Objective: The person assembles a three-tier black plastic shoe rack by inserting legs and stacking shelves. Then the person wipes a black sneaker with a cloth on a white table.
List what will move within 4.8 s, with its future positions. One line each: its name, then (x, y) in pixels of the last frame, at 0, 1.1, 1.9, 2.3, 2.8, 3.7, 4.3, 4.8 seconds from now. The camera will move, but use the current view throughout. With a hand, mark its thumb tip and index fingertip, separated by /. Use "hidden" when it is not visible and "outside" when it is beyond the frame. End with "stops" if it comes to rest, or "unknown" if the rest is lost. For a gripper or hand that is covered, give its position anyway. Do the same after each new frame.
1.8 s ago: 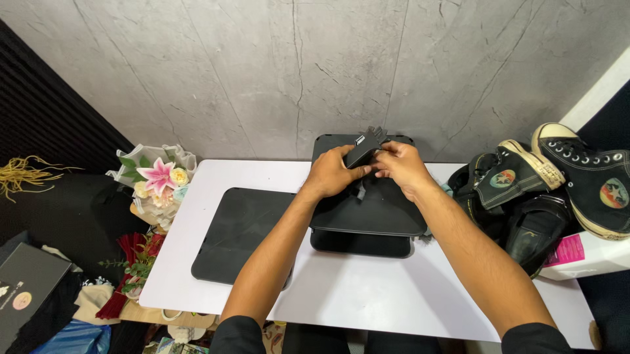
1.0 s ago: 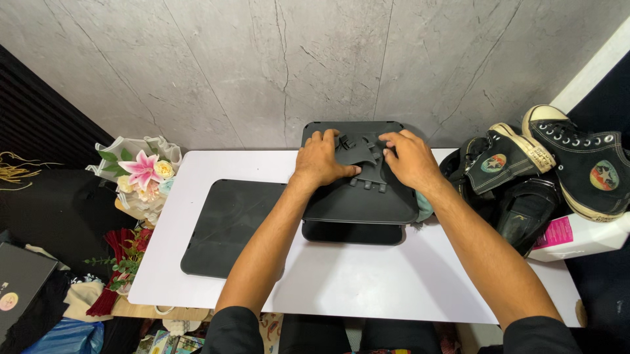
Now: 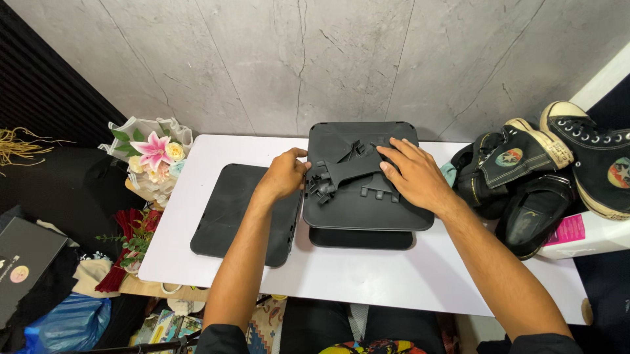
black plastic corner leg: hidden (344, 169) (415, 117) (428, 103) (382, 97) (308, 109) (310, 111) (310, 104)
flat black plastic leg: (352, 168) (370, 184) stops
left hand: (310, 163)/(306, 156) (317, 147)/(314, 128) (317, 147)/(313, 127) (318, 146)/(314, 128) (314, 146)/(306, 126) (311, 143)/(305, 129) stops
right hand: (383, 166)/(382, 149) (364, 145)/(350, 141) (443, 99)/(435, 97) (449, 81)/(434, 78) (405, 84)/(385, 77) (304, 90)/(293, 87) (305, 90)/(301, 93) (335, 101)/(317, 83)

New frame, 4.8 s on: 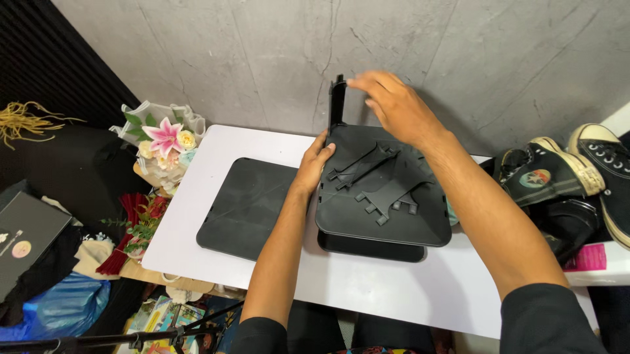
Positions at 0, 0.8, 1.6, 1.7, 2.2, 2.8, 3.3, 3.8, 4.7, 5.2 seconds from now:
black plastic corner leg: (361, 165) (389, 129) (461, 122) (466, 126) (473, 137) (459, 123) (455, 122) (448, 125) (467, 125) (484, 124)
left hand: (333, 144)/(330, 129) (333, 145)/(330, 130) (333, 147)/(330, 133) (333, 147)/(332, 132) (336, 148)/(335, 132) (337, 148)/(334, 133) (336, 147)/(333, 132) (334, 147)/(333, 132) (334, 147)/(330, 133) (349, 151)/(342, 135)
right hand: (369, 105)/(354, 85) (405, 136)/(395, 120) (481, 117)/(443, 125) (485, 120)/(446, 129) (488, 128)/(473, 125) (452, 112)/(466, 99) (446, 112)/(460, 96) (439, 113)/(450, 107) (436, 124)/(436, 101) (413, 202)/(403, 184)

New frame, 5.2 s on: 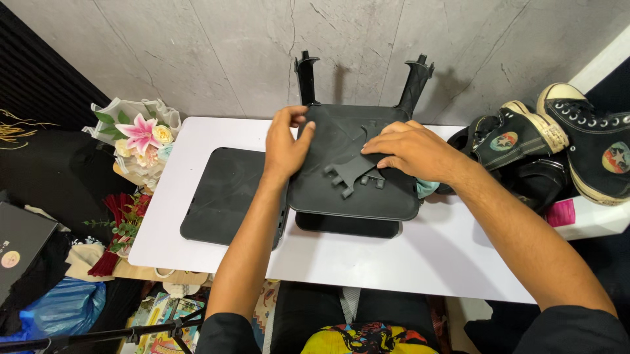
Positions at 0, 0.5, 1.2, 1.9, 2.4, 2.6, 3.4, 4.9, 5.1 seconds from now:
flat black plastic leg: (356, 167) (424, 136) (411, 135) (424, 105) (434, 123) (431, 124) (424, 126) stops
flat black plastic leg: (373, 177) (386, 150) (344, 145) (305, 118) (266, 124) (264, 126) (277, 130) (265, 126) (256, 126)
left hand: (312, 126)/(302, 110) (397, 159)/(364, 137) (347, 138)/(347, 146) (310, 118)/(314, 102) (275, 138)/(271, 113) (272, 140)/(269, 117) (286, 145)/(283, 118) (255, 125)/(245, 108) (248, 112)/(242, 94)
right hand: (378, 170)/(367, 153) (431, 151)/(425, 127) (425, 142)/(407, 134) (412, 128)/(414, 103) (426, 148)/(424, 120) (423, 149)/(424, 117) (417, 150)/(419, 120) stops

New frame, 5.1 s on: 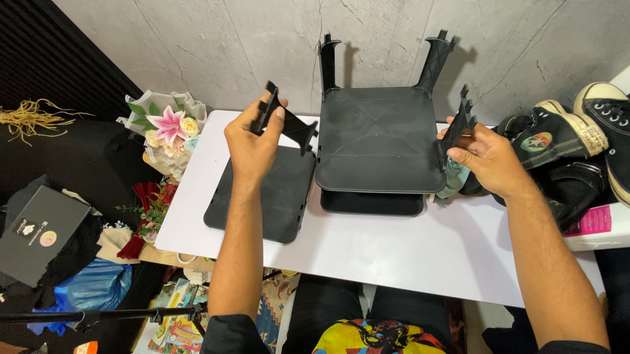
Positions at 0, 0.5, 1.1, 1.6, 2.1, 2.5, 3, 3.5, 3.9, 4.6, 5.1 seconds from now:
flat black plastic leg: (456, 128) (455, 130) (456, 130) (453, 121) (454, 119) (455, 117) (454, 117) (460, 127) (432, 129) stops
flat black plastic leg: (287, 122) (303, 118) (308, 114) (312, 113) (307, 119) (306, 123) (308, 125) (315, 123) stops
black plastic shelf panel: (269, 193) (269, 193) (269, 193) (269, 193) (269, 193) (269, 193) (269, 193) (269, 193) (269, 193) (258, 186) (247, 187)
left hand: (280, 108)/(275, 90) (308, 112)/(304, 91) (325, 123)/(321, 114) (328, 109)/(320, 120) (316, 110)/(319, 125) (316, 112)/(317, 129) (319, 112)/(320, 130) (335, 129)/(322, 112) (316, 142)/(308, 122) (230, 188)/(213, 179) (208, 195)/(192, 193)
right hand: (448, 152)/(450, 120) (448, 152)/(450, 122) (445, 157)/(447, 121) (421, 130)/(439, 129) (421, 123)/(446, 136) (423, 122)/(447, 137) (428, 123)/(447, 137) (437, 145)/(479, 129) (362, 178)/(374, 143) (270, 219)/(262, 197) (270, 244)/(262, 209)

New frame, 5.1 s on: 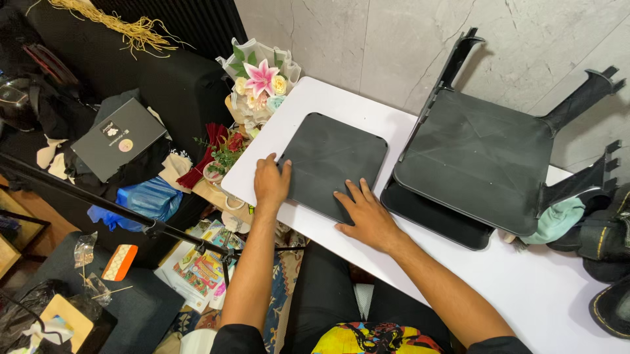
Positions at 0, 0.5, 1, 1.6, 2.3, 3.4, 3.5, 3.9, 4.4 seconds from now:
black plastic shelf panel: (332, 167) (321, 122) (401, 69) (507, 91) (483, 105) (466, 110) (470, 107) (463, 100) (480, 79)
light blue cloth: (557, 219) (557, 219) (557, 219) (593, 233) (600, 195) (542, 146) (543, 141) (623, 156) (588, 202)
left hand: (288, 161)/(273, 154) (263, 134)/(267, 131) (321, 102)/(332, 85) (414, 106)/(419, 88) (399, 119)/(402, 99) (405, 131)/(405, 110) (409, 133)/(408, 113) (390, 122)/(387, 102) (382, 90)/(396, 70)
right hand: (336, 230)/(338, 193) (351, 197)/(348, 171) (582, 192)/(592, 191) (524, 231)/(547, 215) (581, 210)/(598, 190) (482, 162)/(494, 131) (475, 158)/(485, 125) (512, 160)/(508, 131) (557, 201)/(573, 184)

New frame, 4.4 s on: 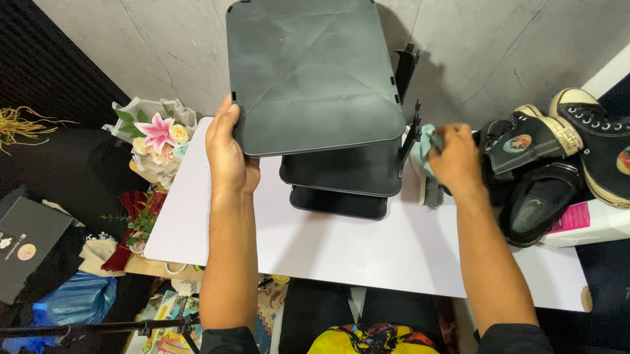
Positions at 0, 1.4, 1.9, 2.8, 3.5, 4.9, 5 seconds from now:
flat black plastic leg: (411, 136) (443, 107) (438, 96) (428, 114) stops
flat black plastic leg: (278, 134) (278, 134) (275, 121) (277, 104) (276, 100) stops
black plastic shelf panel: (313, 74) (346, 52) (350, 59) (378, 29) (368, 32) (368, 36) (367, 42)
black plastic shoe rack: (342, 172) (351, 168) (354, 158) (349, 154) stops
light blue cloth: (426, 146) (428, 173) stops
left hand: (231, 108)/(243, 87) (250, 60)/(272, 42) (253, 52)/(275, 56) (287, 104)/(302, 101) (286, 101)/(300, 97) stops
right hand: (433, 149)/(438, 132) (428, 105)/(446, 64) (412, 77)/(424, 66) (443, 37)/(474, 33) (430, 33)/(456, 36) (434, 43)/(452, 41) (432, 48)/(449, 45)

